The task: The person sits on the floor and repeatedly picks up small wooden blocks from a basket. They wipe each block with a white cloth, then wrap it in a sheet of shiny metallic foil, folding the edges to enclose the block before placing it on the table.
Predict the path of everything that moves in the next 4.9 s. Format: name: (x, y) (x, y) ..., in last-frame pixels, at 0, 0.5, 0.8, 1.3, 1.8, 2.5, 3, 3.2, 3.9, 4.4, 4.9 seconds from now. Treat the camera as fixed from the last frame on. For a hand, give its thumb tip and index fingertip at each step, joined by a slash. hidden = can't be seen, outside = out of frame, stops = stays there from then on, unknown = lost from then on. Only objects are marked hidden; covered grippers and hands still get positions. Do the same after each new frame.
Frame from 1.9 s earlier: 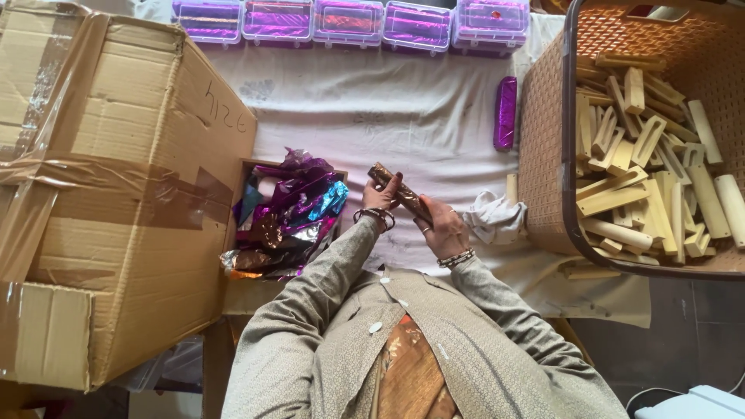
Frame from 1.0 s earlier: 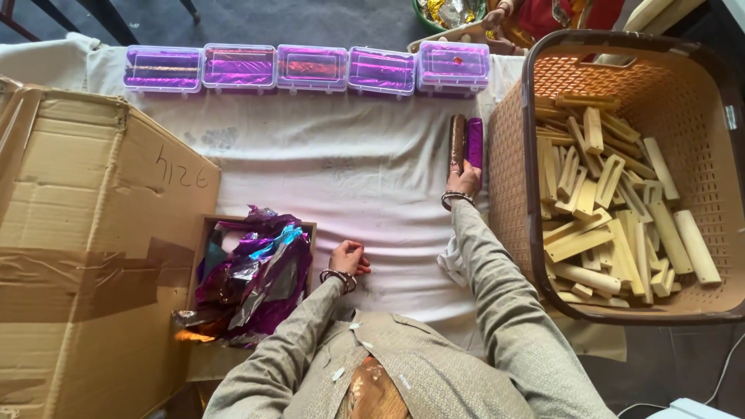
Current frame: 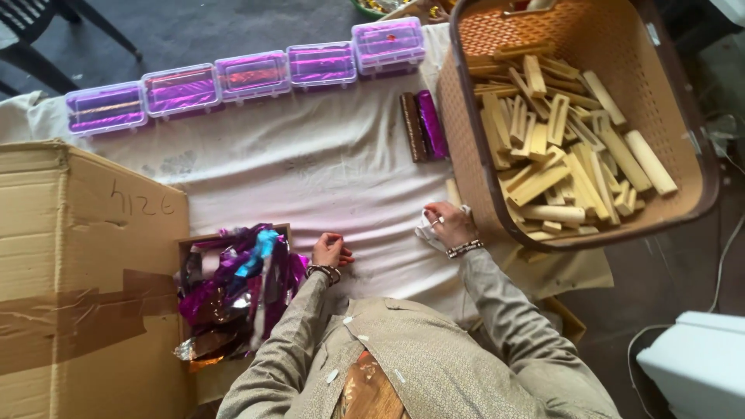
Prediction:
slotted wooden block: hidden hidden hidden (548, 170) (422, 184) (356, 229) (392, 221) (376, 248) (382, 246) (353, 246) (347, 241)
slotted wooden block: hidden (543, 146) (537, 141) (563, 116) (438, 121) (364, 198) (364, 198) (364, 198) (364, 198) (364, 200) (374, 225)
white cloth: (435, 229) (435, 229) (435, 229) (435, 229) (435, 229) (436, 230) (361, 251) (373, 235) (412, 177) (380, 206) (404, 201)
left hand: (341, 238)/(341, 237) (341, 240)/(343, 236) (340, 241)/(342, 237) (341, 242)/(343, 237) (342, 238)/(344, 232) (345, 225)/(342, 203) (379, 233)/(378, 232) (382, 238)/(389, 245) (386, 259)/(383, 242) (352, 249)/(341, 226) (364, 241)/(361, 234)
right hand: (429, 211)/(429, 205) (558, 137)/(552, 131) (526, 156)/(546, 145) (569, 139)/(582, 120) (455, 162)/(468, 149) (425, 244)/(428, 226) (370, 242)/(379, 225) (378, 226)/(382, 223) (409, 177)/(407, 177) (395, 216)/(388, 194) (403, 218)/(407, 197)

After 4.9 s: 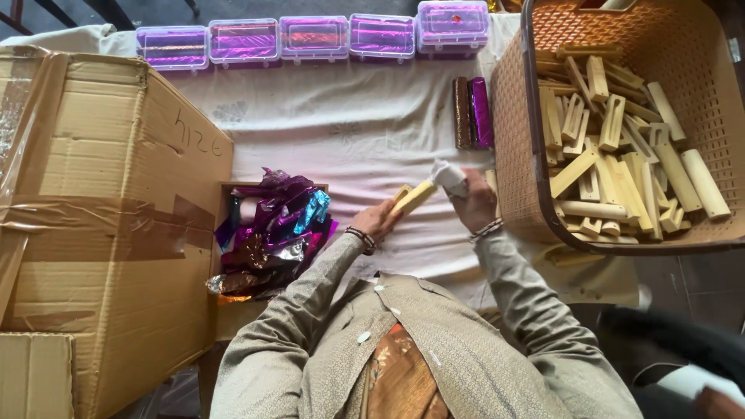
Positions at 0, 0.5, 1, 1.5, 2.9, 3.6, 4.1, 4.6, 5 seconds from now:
slotted wooden block: (398, 198) (398, 198) (398, 198) (398, 198) (421, 207) (402, 207) (401, 204) (385, 205) (385, 205)
slotted wooden block: (414, 197) (424, 202) (423, 215) (405, 210) (417, 196) (402, 201) (401, 197) (387, 198) (387, 198)
white cloth: (449, 178) (441, 159) (445, 176) (452, 199) (471, 199) stops
left hand: (398, 214)/(396, 208) (407, 210)/(413, 215) (415, 234)/(412, 219) (390, 233)/(376, 211) (402, 220)/(400, 203) (383, 212)/(384, 194) (379, 213)/(384, 184) (272, 205)/(243, 182) (322, 258)/(303, 232)
right hand: (443, 196)/(451, 176) (442, 166)/(451, 162) (442, 178)/(434, 182) (452, 219)/(461, 189) (423, 200)/(421, 188) (425, 212)/(422, 189) (427, 208)/(421, 188) (423, 206)/(428, 180) (355, 204)/(353, 179)

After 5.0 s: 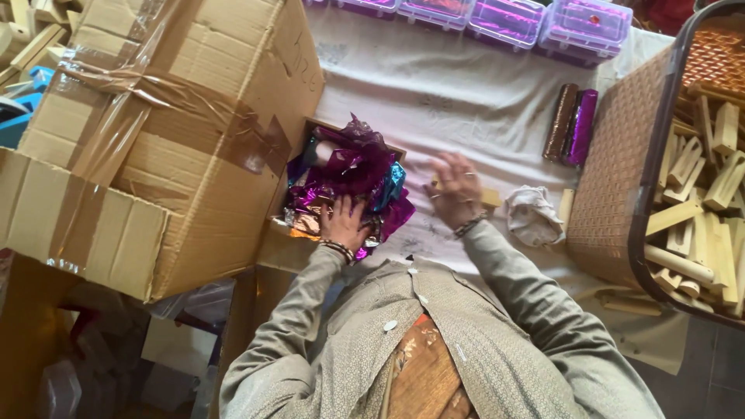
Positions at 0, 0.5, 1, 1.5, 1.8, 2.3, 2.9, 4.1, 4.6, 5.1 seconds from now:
purple and silver foil sheet: hidden hidden hidden hidden (360, 170) (368, 168) (465, 174) (471, 208) (485, 222) (460, 220)
left hand: (371, 227)/(360, 197) (343, 184)/(343, 170) (348, 178)/(344, 169) (353, 188)/(349, 181) (354, 191)/(342, 165) (339, 194)/(343, 162) (369, 181)/(367, 163) (447, 189)/(444, 170) (477, 232)/(473, 219) (479, 237)/(468, 216)
right hand: (425, 186)/(433, 160) (383, 220)/(373, 196) (375, 216)/(373, 198) (364, 171)/(347, 154) (374, 191)/(370, 179) (379, 190)/(378, 185) (480, 208)/(485, 197) (503, 210)/(501, 204) (510, 220)/(499, 218) (478, 235)/(477, 230)

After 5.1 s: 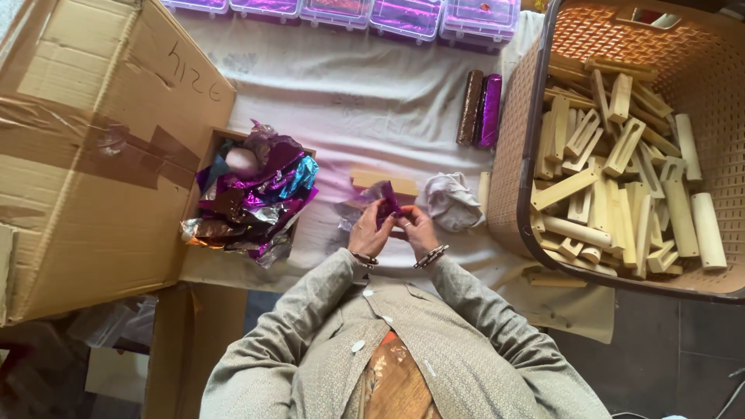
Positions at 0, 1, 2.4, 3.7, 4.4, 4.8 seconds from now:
slotted wooden block: (384, 187) (384, 187) (384, 187) (384, 187) (434, 152) (428, 160)
slotted wooden block: (384, 182) (384, 182) (384, 182) (384, 182) (438, 149) (431, 157)
white cloth: (452, 201) (454, 205) (435, 178) stops
purple and silver foil sheet: (377, 203) (337, 149) (383, 156) (382, 160) (380, 160) (376, 163)
left hand: (392, 217)/(381, 198) (332, 173)/(335, 168) (387, 210)/(394, 188) (388, 216)/(395, 192) (393, 229)/(397, 202) (391, 177)/(374, 191)
right hand: (401, 215)/(400, 210) (457, 229)/(460, 208) (402, 181)/(393, 166) (408, 213)/(408, 194) (441, 175)/(455, 155) (437, 182)/(451, 162)

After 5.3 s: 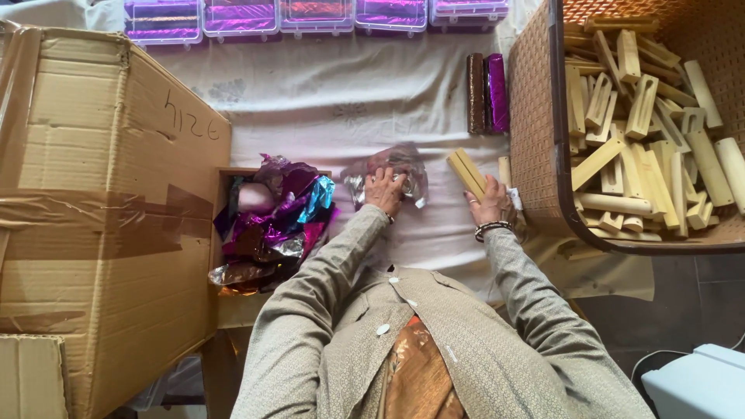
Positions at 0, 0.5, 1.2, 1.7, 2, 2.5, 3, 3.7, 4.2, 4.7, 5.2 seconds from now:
slotted wooden block: (466, 177) (470, 184) (468, 177) (384, 179) (399, 187) (403, 198) (404, 193) hidden hidden hidden hidden
slotted wooden block: (473, 173) (477, 181) (472, 175) (385, 173) (400, 181) (403, 192) (403, 187) (404, 180) hidden hidden hidden
purple and silver foil sheet: (388, 176) (394, 158) (396, 162) (396, 160) (406, 160) (404, 159) (404, 157) (406, 166) stops
blue foil piece: (318, 198) (318, 198) (318, 198) (318, 198) (318, 198) (318, 198) (318, 198) (318, 198) (318, 198) (318, 198) (356, 44)
left hand: (401, 195)/(401, 174) (398, 201)/(400, 195) (409, 221)/(418, 199) (411, 231)/(418, 205) (388, 221)/(392, 209) (391, 222)/(389, 194) (383, 194)/(386, 185) (385, 189)/(388, 187) (389, 182)/(390, 177) (380, 136)/(377, 111) (358, 111)/(345, 76)
right hand: (467, 195)/(489, 174) (415, 217)/(413, 196) (473, 196)/(487, 175) (396, 193)/(399, 173) (421, 196)/(415, 175) (424, 201)/(412, 181) (427, 198)/(415, 180) (423, 187)/(421, 180) (428, 171)/(427, 161) (425, 188)/(418, 170) (423, 190)/(416, 172)

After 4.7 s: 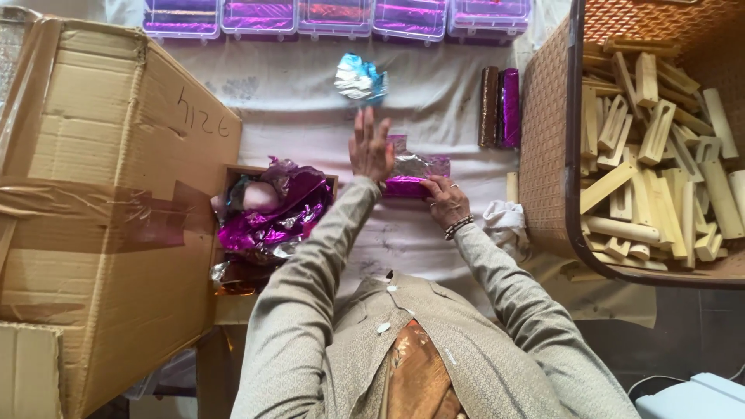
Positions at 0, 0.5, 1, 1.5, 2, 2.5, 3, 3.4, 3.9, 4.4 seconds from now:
white cloth: (505, 223) (505, 223) (505, 223) (504, 238) (479, 259) (489, 254) (489, 254) (489, 254) (478, 282) hidden
blue foil piece: (361, 79) (368, 61) (392, 104) (406, 192) (479, 226) (492, 217) (487, 203) (482, 200) stops
wooden block with small hole: (608, 186) (608, 186) (608, 186) (608, 186) (608, 186) (602, 184) (590, 177) (487, 195) (484, 190) (488, 199)
left hand: (387, 143)/(386, 118) (367, 116)/(355, 80) (381, 134)/(379, 117) (389, 204)/(390, 187) (444, 231)/(450, 218) (457, 231)/(480, 214) (464, 224)/(473, 196) (452, 244)/(463, 215) (454, 264)/(470, 254) (387, 200)/(398, 183)
right hand: (430, 198)/(424, 180) (428, 200)/(422, 182) (421, 198)/(422, 182) (481, 213)/(492, 196) (483, 255)/(472, 245) (579, 196)/(614, 187) (554, 218)/(583, 201) (486, 219)/(494, 206) (488, 214)/(494, 201) (421, 200)/(418, 187)

